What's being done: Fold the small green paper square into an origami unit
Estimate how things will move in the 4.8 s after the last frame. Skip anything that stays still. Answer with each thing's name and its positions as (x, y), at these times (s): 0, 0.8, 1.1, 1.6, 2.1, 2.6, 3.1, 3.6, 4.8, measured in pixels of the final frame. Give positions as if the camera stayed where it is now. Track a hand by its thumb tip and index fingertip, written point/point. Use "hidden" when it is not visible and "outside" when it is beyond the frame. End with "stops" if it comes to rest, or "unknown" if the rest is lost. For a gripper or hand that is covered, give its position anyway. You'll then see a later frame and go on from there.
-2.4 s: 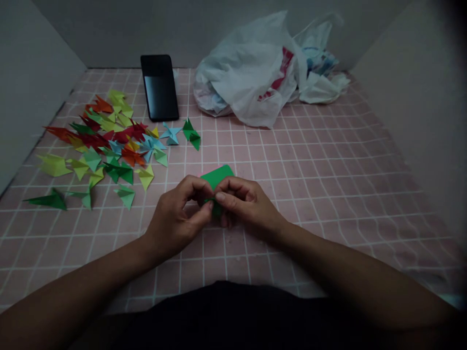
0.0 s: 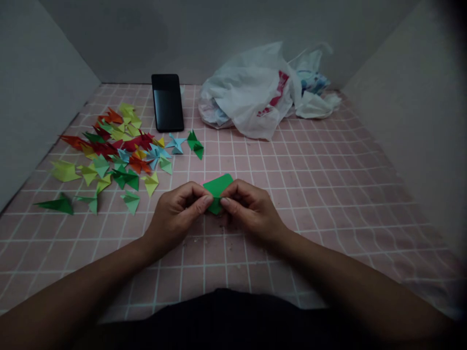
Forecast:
left hand: (211, 197)/(210, 205) (215, 202)/(212, 201) (217, 203)/(214, 206) (214, 201)/(209, 203) (214, 199)/(205, 202) (211, 197)/(202, 201) (212, 194)/(202, 186) (214, 198)/(205, 189) (217, 204)/(213, 195)
right hand: (220, 200)/(225, 205) (218, 202)/(223, 200) (222, 190)/(224, 199) (217, 200)/(226, 204) (215, 202)/(222, 210) (211, 206)/(219, 212) (214, 204)/(223, 209) (211, 209)/(224, 215) (219, 196)/(225, 201)

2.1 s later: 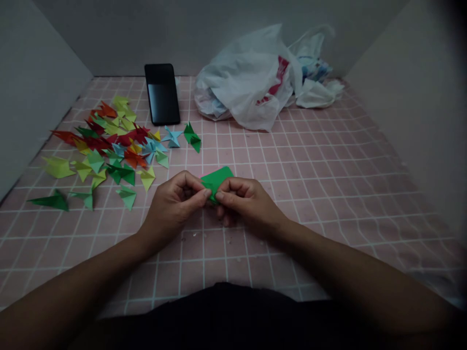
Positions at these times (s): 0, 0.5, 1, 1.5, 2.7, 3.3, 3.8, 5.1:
left hand: (212, 191)/(202, 194) (208, 189)/(199, 194) (210, 186)/(199, 178) (211, 190)/(202, 181) (215, 196)/(211, 188) (214, 193)/(209, 190) (215, 192)/(210, 194) (216, 193)/(208, 198)
right hand: (212, 194)/(220, 203) (208, 198)/(217, 205) (212, 197)/(221, 202) (209, 202)/(222, 208) (217, 188)/(223, 193) (214, 193)/(224, 197) (213, 198)/(223, 201) (213, 201)/(224, 204)

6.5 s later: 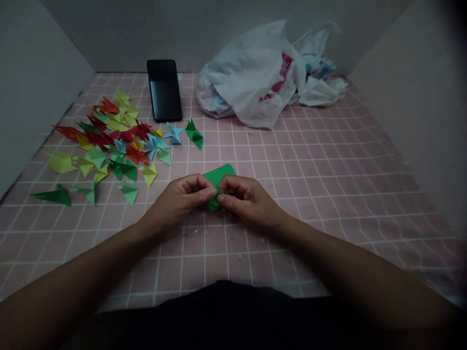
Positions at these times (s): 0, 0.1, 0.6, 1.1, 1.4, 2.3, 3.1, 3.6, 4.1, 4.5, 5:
left hand: (217, 190)/(210, 196) (218, 191)/(211, 196) (219, 192)/(213, 198) (212, 182)/(208, 187) (214, 184)/(207, 185) (215, 189)/(207, 190) (215, 186)/(212, 186) (214, 187)/(208, 193) (213, 182)/(210, 191) stops
right hand: (217, 200)/(226, 202) (216, 199)/(226, 202) (217, 189)/(223, 197) (207, 201)/(220, 199) (213, 192)/(221, 190) (215, 190)/(221, 193) (217, 187)/(223, 189) (220, 194)/(221, 195) (224, 195)/(221, 204) (218, 194)/(217, 193) (215, 189)/(220, 195)

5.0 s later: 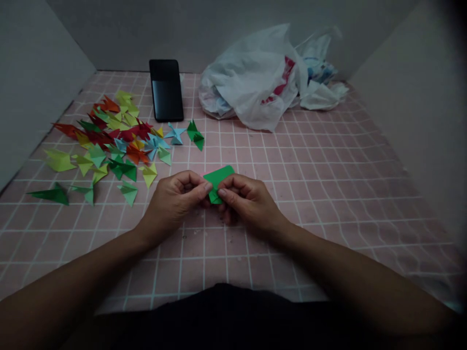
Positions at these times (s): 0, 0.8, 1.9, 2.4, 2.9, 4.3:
left hand: (214, 185)/(208, 193) (219, 190)/(209, 197) (222, 192)/(213, 201) (222, 193)/(211, 202) (219, 194)/(208, 202) (218, 195)/(211, 198)
right hand: (216, 191)/(221, 197) (217, 189)/(226, 197) (219, 185)/(227, 193) (219, 186)/(228, 194) (217, 189)/(224, 196) (224, 182)/(229, 189)

